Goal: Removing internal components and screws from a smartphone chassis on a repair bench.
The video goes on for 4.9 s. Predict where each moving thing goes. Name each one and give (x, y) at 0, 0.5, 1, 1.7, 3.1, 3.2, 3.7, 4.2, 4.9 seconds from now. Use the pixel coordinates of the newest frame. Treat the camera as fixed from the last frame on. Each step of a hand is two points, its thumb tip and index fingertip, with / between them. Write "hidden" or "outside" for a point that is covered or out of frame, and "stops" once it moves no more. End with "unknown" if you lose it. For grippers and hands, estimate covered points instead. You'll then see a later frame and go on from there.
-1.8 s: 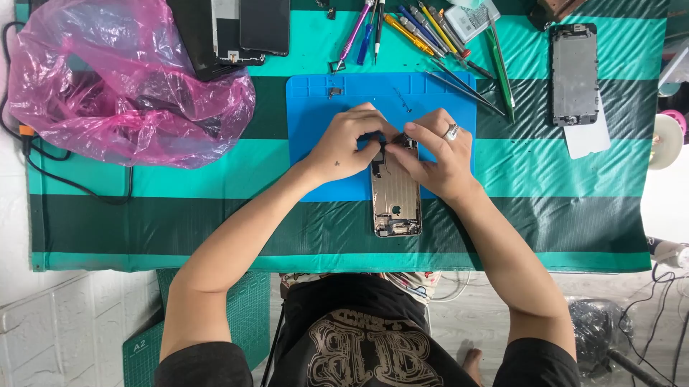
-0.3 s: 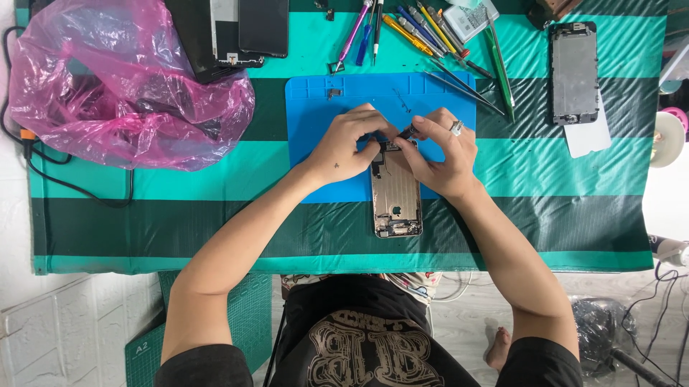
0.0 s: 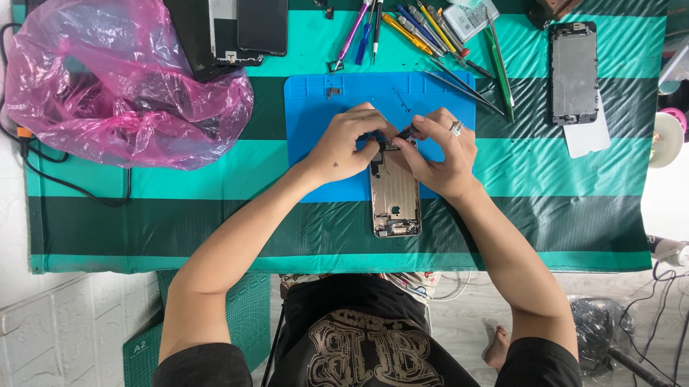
black precision screwdriver: (409, 131) (403, 136) (408, 132) (409, 131) (436, 123) (440, 120) (436, 118) (436, 118) (442, 119)
left hand: (371, 138)/(392, 142) (370, 138)/(392, 142) (371, 137)/(393, 143) (372, 138)/(392, 142) (386, 135)/(395, 133) (373, 113)/(384, 108) (336, 76)/(337, 52) (336, 74)/(338, 54) (391, 147)/(386, 142)
right hand: (398, 137)/(413, 117) (396, 140)/(403, 125) (398, 136)/(412, 120) (399, 136)/(413, 117) (425, 127)/(465, 102) (428, 124)/(468, 97) (425, 125)/(461, 105) (423, 124)/(458, 106) (436, 122)/(459, 97)

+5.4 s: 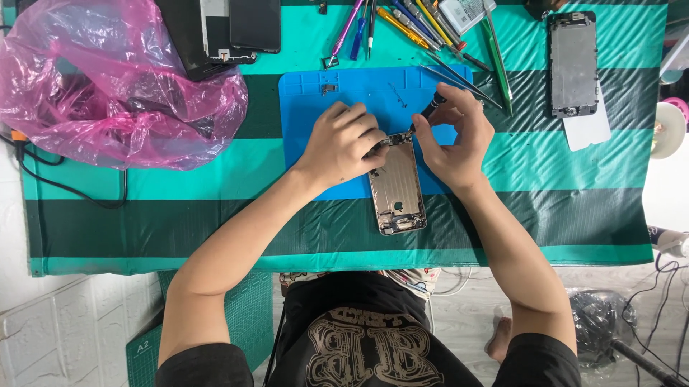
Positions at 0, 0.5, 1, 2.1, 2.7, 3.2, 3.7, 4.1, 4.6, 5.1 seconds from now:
black precision screwdriver: (427, 111) (427, 108) (431, 106) (445, 101) (444, 100) (443, 101) (442, 100) (442, 99) (395, 54) (375, 50)
small metal bracket: hidden hidden hidden (336, 70) (331, 70) (320, 66) (310, 75) hidden hidden hidden
left hand: (386, 137)/(379, 143) (384, 136)/(378, 140) (386, 138)/(377, 136) (336, 73)/(338, 70) (330, 71)/(330, 69) (317, 68)/(320, 62) (308, 74)/(308, 70) (311, 65)/(312, 71) (303, 62)/(306, 62) (294, 59)/(302, 62)
right hand: (418, 115)/(443, 84) (420, 107)/(449, 80) (426, 99)/(456, 80) (442, 92)/(474, 74) (440, 93)/(473, 73) (441, 91)/(474, 72) (437, 93)/(471, 73) (442, 92)/(473, 76) (411, 38)/(418, 18) (393, 41)/(393, 18)

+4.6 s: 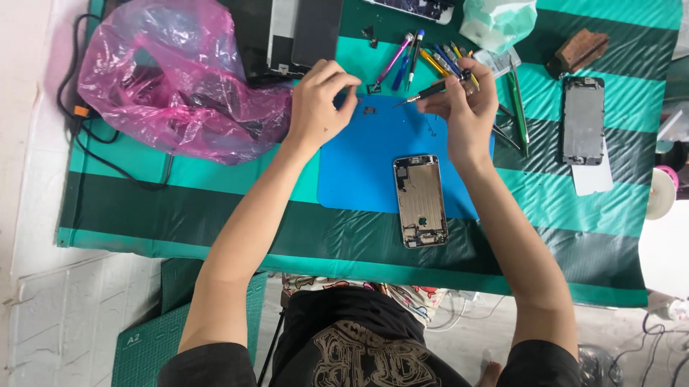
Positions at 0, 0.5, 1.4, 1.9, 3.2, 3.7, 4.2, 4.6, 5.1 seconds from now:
black precision screwdriver: (434, 89) (417, 84) (407, 88) stops
left hand: (354, 84)/(357, 85) (347, 81)/(353, 85) (349, 84)/(355, 87) (349, 83)/(355, 86) (365, 104)/(362, 104) (360, 91)/(356, 91) (357, 96)/(356, 95) stops
right hand: (451, 78)/(458, 63) (434, 78)/(437, 60) (427, 79)/(431, 69) (425, 79)/(431, 69) (423, 78)/(431, 70) (429, 73)/(438, 67) (427, 73)/(433, 68) stops

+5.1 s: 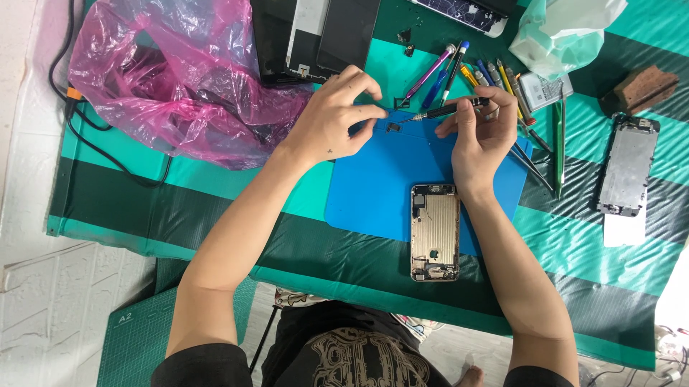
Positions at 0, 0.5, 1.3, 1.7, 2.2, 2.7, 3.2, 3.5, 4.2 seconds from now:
black precision screwdriver: (445, 110) (446, 110) (450, 112) (526, 166) (489, 178) (478, 182) (476, 179) stops
left hand: (377, 114)/(383, 115) (371, 118)/(371, 111) (368, 117)/(386, 105) (424, 177)/(431, 171) (437, 196)/(435, 186) (429, 189)/(421, 191) (428, 200)/(422, 192) stops
right hand: (467, 99)/(474, 95) (468, 99)/(476, 95) (473, 102)/(480, 96) (567, 142)/(579, 121) (505, 165)/(516, 147) (493, 172)/(501, 156) (492, 167)/(497, 154) stops

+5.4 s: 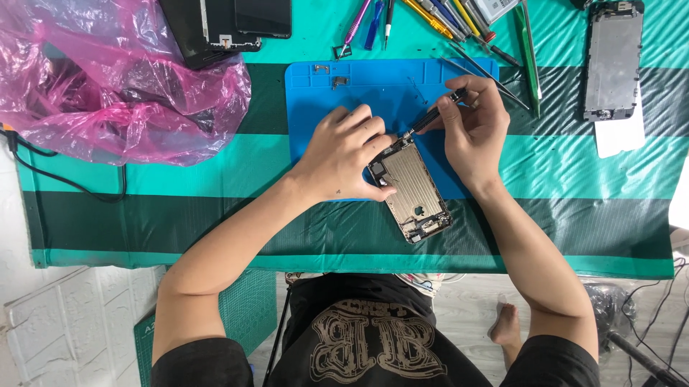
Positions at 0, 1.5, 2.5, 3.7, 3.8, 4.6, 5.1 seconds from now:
black precision screwdriver: (431, 116) (450, 106) (456, 121) stops
left hand: (394, 188)/(387, 145) (393, 144)/(385, 144) (391, 139)/(389, 139) (314, 57)/(318, 70) (316, 58)/(319, 69) (321, 77)/(326, 66) (331, 93)/(331, 57)
right hand: (448, 96)/(450, 82) (474, 84)/(481, 74) (469, 90)/(465, 82) stops

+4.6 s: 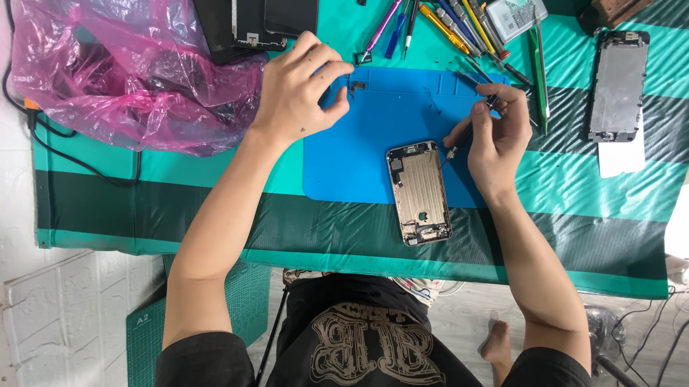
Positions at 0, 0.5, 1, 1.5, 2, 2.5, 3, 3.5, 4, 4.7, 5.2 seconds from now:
black precision screwdriver: (465, 134) (464, 134) (475, 133) (479, 120) (486, 124) (498, 118) (473, 126) (459, 130) (458, 131) (457, 130) (498, 118)
left hand: (343, 80)/(349, 70) (349, 97)/(354, 62) (362, 100)/(366, 73) (414, 184)/(413, 146) (408, 193)/(416, 148) (404, 186)/(418, 149) (408, 164)/(414, 151) (410, 162)/(409, 152) (410, 165)/(409, 153) (410, 165)/(409, 153) (407, 196)/(413, 142)
right hand: (481, 103)/(478, 99) (479, 103)/(477, 99) (495, 101)/(490, 90) (474, 102)/(476, 85) (475, 113)/(462, 95) (491, 108)/(492, 100) (498, 108)/(489, 111) (482, 109)/(471, 114) (484, 107)/(472, 112) (481, 107)/(470, 110) (478, 103)/(489, 81)

